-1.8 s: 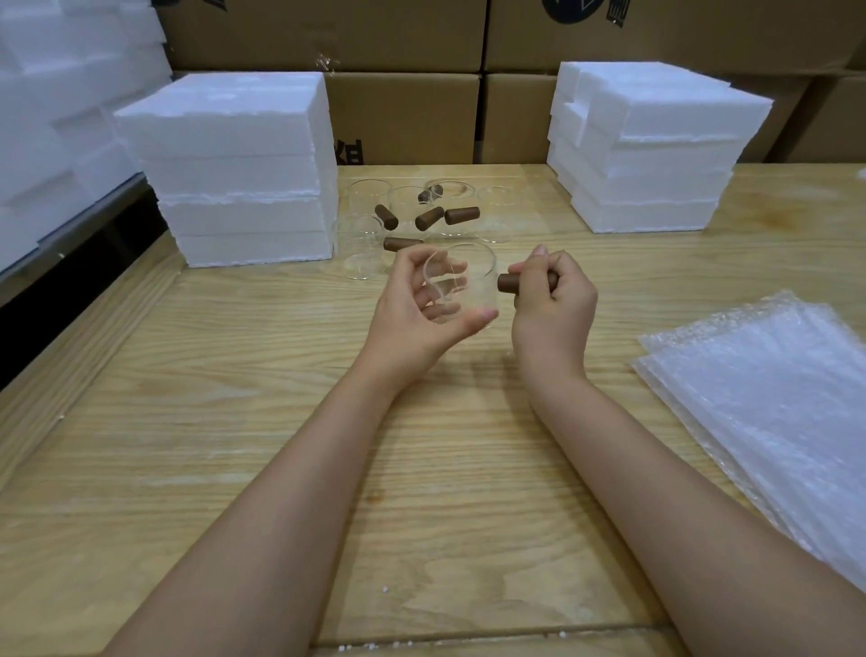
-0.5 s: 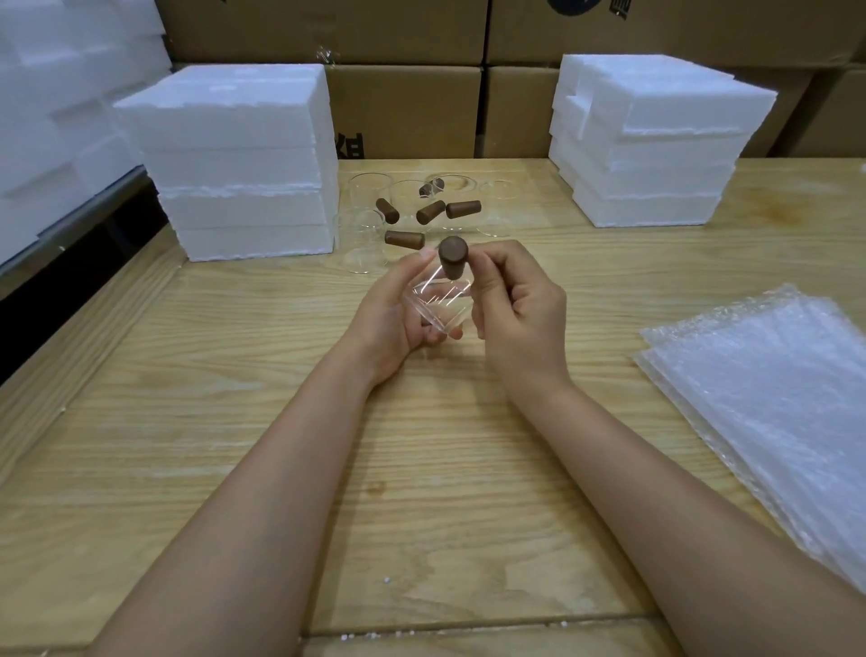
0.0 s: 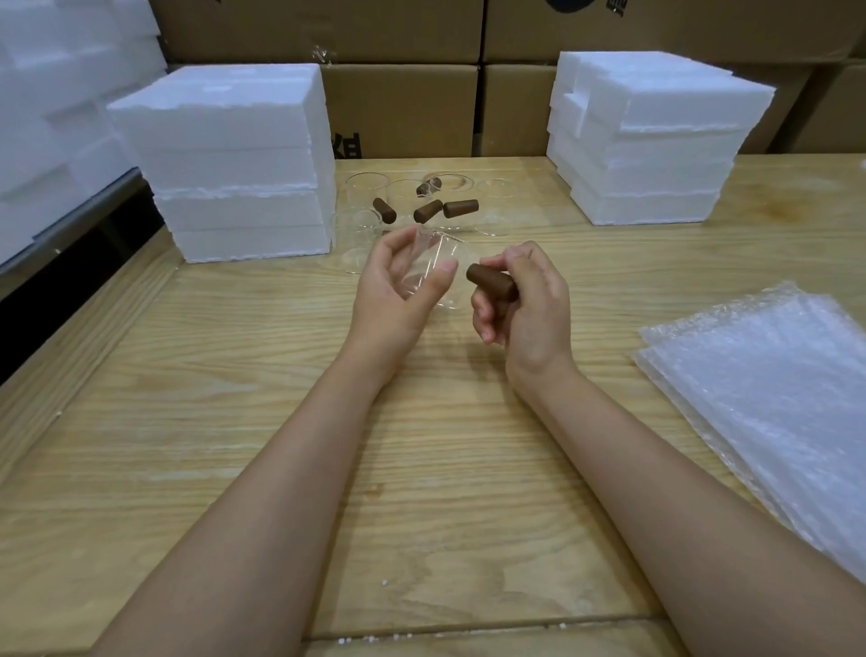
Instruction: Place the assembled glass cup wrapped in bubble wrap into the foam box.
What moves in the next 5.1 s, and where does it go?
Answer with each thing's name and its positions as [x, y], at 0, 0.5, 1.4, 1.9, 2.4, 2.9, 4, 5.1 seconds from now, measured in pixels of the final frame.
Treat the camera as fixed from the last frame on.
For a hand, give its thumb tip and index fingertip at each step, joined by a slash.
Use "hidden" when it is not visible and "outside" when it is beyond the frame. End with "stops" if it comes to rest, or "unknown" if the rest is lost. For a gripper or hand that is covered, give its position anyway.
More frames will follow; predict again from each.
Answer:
glass cup with wooden handle: [437, 270] [428, 263] [430, 264] [429, 262] [437, 263] [458, 269] [444, 267] [438, 267]
left hand: [454, 264]/[421, 235] [446, 257]/[412, 228] [421, 245]/[440, 255] [435, 257]/[398, 233] [469, 287]/[413, 223] [486, 295]/[439, 240] [474, 306]/[423, 244] [465, 300]/[422, 233]
right hand: [503, 249]/[488, 272] [470, 263]/[473, 253] [474, 252]/[439, 224] [497, 240]/[455, 238] [504, 250]/[482, 254] [524, 241]/[506, 259] [515, 239]/[497, 227] [510, 249]/[492, 249]

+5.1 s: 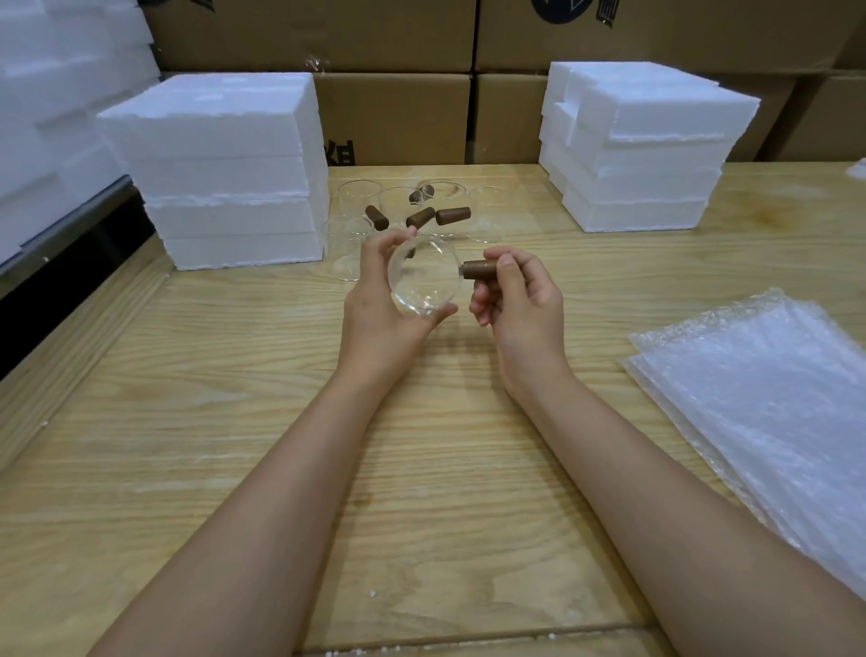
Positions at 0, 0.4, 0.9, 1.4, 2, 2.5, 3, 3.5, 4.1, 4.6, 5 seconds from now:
glass cup with wooden handle: [429, 275] [439, 275] [441, 306] [443, 309] [454, 323] [462, 339] [463, 343] [463, 343] [468, 344] [465, 277] [491, 271]
bubble wrap bag: [769, 412] [769, 412] [769, 412] [727, 403] [747, 273] [492, 227] [479, 263] [466, 259] [468, 279] [486, 281] [495, 285]
left hand: [456, 308]/[412, 241] [464, 310]/[424, 247] [467, 328]/[422, 278] [470, 335]/[424, 284] [488, 358]/[448, 290] [481, 344]/[475, 304] [439, 273]/[451, 288] [416, 275]/[430, 255] [423, 296]/[427, 252] [432, 289]/[447, 233] [465, 243]/[484, 241]
right hand: [501, 257]/[482, 257] [508, 255]/[491, 263] [505, 276]/[494, 288] [696, 327]/[734, 343] [780, 253]/[797, 258] [571, 239]/[556, 230] [555, 229]/[536, 229] [521, 272]/[535, 285] [536, 310]/[522, 319] [526, 277]/[528, 271] [565, 250]/[558, 245]

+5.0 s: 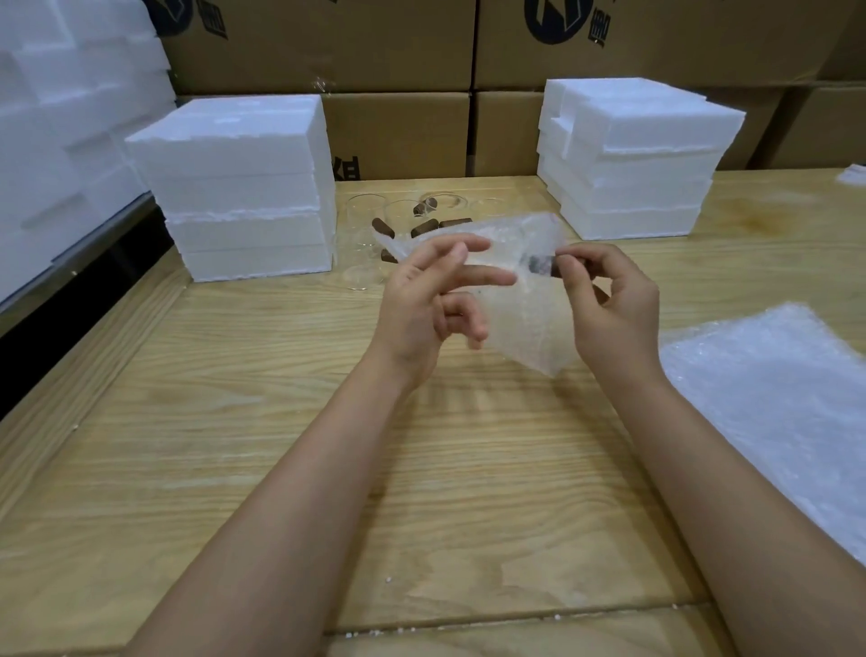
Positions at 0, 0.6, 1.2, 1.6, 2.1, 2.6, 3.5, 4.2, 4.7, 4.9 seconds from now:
glass cup with wooden handle: [494, 278] [489, 286] [463, 281] [441, 282] [448, 301] [449, 294] [474, 322] [484, 336] [485, 330] [475, 328]
bubble wrap bag: [498, 289] [498, 287] [476, 277] [451, 269] [482, 268] [485, 245] [493, 255] [491, 311] [486, 320] [475, 324]
left hand: [469, 252]/[487, 250] [455, 315]/[434, 267] [482, 289]/[453, 263] [462, 258]/[443, 249] [464, 268]/[458, 260] [439, 251]/[456, 253] [457, 276]/[463, 268] [480, 315]/[486, 280] [473, 301]/[485, 262] [449, 317]/[474, 269]
right hand: [562, 257]/[556, 253] [555, 261]/[551, 260] [510, 290]/[498, 288] [492, 277]/[491, 258] [592, 239]/[598, 204] [520, 278]/[517, 285] [552, 236]/[560, 249] [510, 321]/[493, 320] [482, 312]/[466, 292] [469, 294]/[463, 283]

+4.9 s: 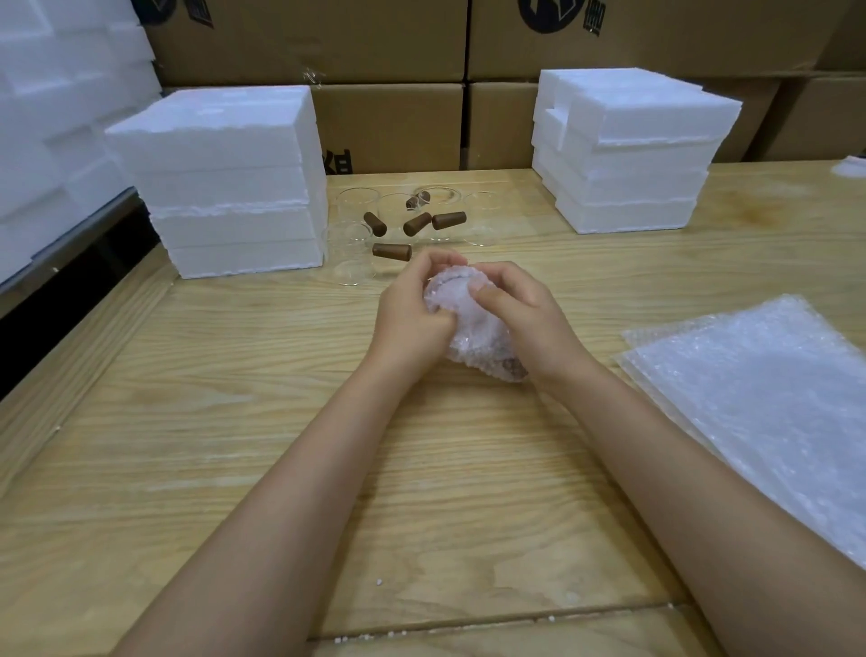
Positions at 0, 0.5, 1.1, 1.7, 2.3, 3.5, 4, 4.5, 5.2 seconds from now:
glass cup with wooden handle: [468, 324] [489, 299] [481, 307] [498, 303] [453, 288] [458, 295] stops
bubble wrap bag: [468, 320] [489, 292] [481, 299] [498, 302] [458, 287] [462, 293] stops
white foam box tray: [652, 116] [652, 116] [652, 116] [652, 116] [652, 116] [652, 116] [652, 116] [678, 133] [702, 130]
white foam box lid: [641, 160] [641, 160] [641, 160] [641, 160] [641, 160] [641, 160] [641, 160] [665, 181] [692, 185]
closed white foam box: [631, 203] [631, 203] [631, 203] [631, 203] [631, 203] [631, 203] [631, 203] [654, 227] [658, 229]
left hand: [442, 313]/[466, 263] [488, 322]/[485, 272] [494, 295]/[472, 234] [516, 358]/[496, 266] [481, 313]/[422, 287] [616, 217]/[578, 223] [605, 243]/[570, 207] [592, 263]/[556, 220] [609, 157]/[607, 149]
right hand: [461, 289]/[456, 277] [490, 309]/[491, 251] [490, 298]/[477, 251] [500, 289]/[511, 284] [510, 276]/[503, 259] [724, 203]/[717, 219] [688, 222]/[696, 213] [719, 248]/[744, 237] [826, 121]/[778, 139]

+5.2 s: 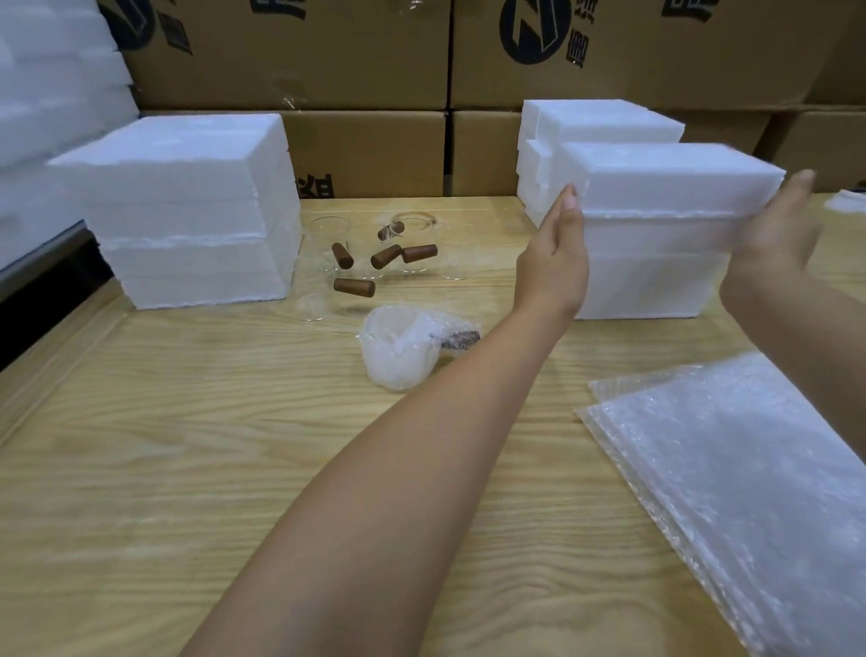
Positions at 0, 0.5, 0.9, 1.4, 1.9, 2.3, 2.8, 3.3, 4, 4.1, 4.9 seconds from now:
glass cup with wooden handle: [405, 345] [405, 345] [405, 345] [405, 345] [405, 345] [405, 345] [405, 345] [394, 326] [379, 307] [377, 306] [366, 290]
bubble wrap bag: [409, 344] [409, 344] [409, 344] [409, 344] [409, 344] [409, 344] [409, 344] [395, 326] [377, 305] [375, 306] [361, 293]
white foam box tray: [666, 179] [315, 117] [155, 313] [137, 293] [339, 429] [396, 466] [404, 465] stops
white foam box lid: [658, 234] [295, 198] [137, 385] [92, 399] stops
left hand: [572, 201]/[575, 190] [112, 107]/[196, 124] outside/[70, 318] outside/[36, 302] [283, 349]/[250, 383] [324, 402]/[279, 423] [361, 321]/[374, 307] [356, 311]/[368, 275] [350, 293]/[357, 287] [348, 276]/[355, 303] [309, 247]/[350, 273]
right hand: [803, 169]/[755, 184] [471, 134]/[443, 174] [295, 305]/[286, 331] [337, 271]/[322, 324] [524, 347]/[535, 370] [521, 404]/[529, 402] [464, 327]/[465, 299] [456, 315]/[455, 296] [449, 261]/[452, 310] [443, 264]/[448, 317] [443, 287]/[448, 280]

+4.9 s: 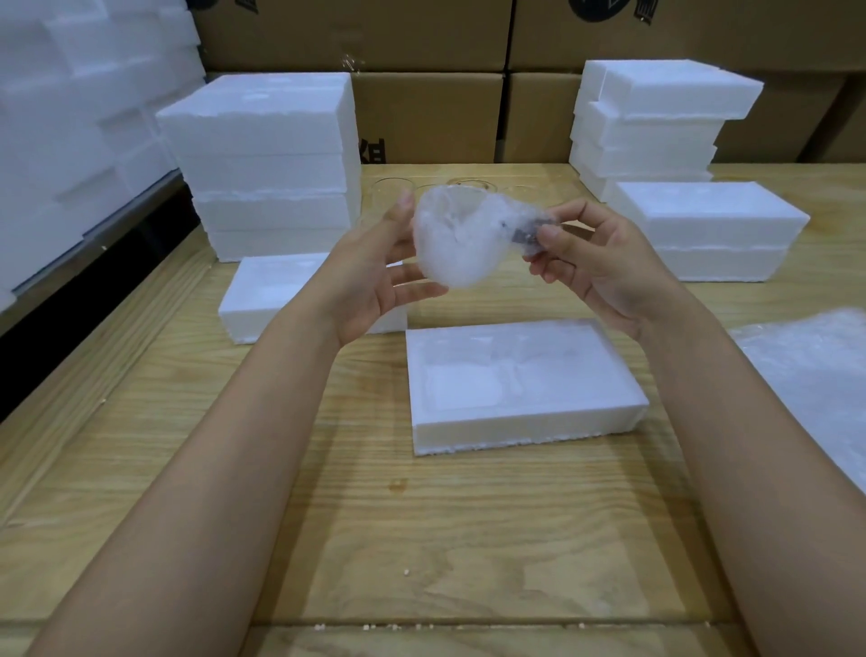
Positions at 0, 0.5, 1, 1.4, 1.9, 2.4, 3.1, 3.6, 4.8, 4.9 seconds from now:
glass cup with wooden handle: [463, 236] [473, 256] [468, 329] [464, 314] [467, 315] [466, 323] [467, 330] [467, 330] hidden hidden
bubble wrap bag: [467, 234] [477, 255] [473, 328] [470, 313] [473, 315] [471, 322] [471, 329] [472, 330] hidden hidden
white foam box lid: [281, 294] [281, 294] [281, 294] [281, 294] [281, 294] [281, 294] [281, 294] [310, 289] [542, 291] [539, 297]
left hand: [413, 192]/[442, 221] [432, 233]/[446, 246] [456, 295]/[433, 316] [445, 279]/[443, 289] [463, 278]/[451, 288] [461, 295]/[448, 300] [409, 218]/[384, 240] [404, 276]/[385, 291] [468, 354]/[440, 221] [466, 359]/[441, 230]
right hand: [540, 232]/[542, 227] [548, 265]/[551, 245] [548, 326]/[549, 312] [539, 316]/[538, 301] [536, 311]/[542, 305] [527, 316]/[535, 315] [534, 315]/[520, 312] [552, 231]/[529, 239] [602, 243]/[585, 247] [604, 254]/[591, 232]

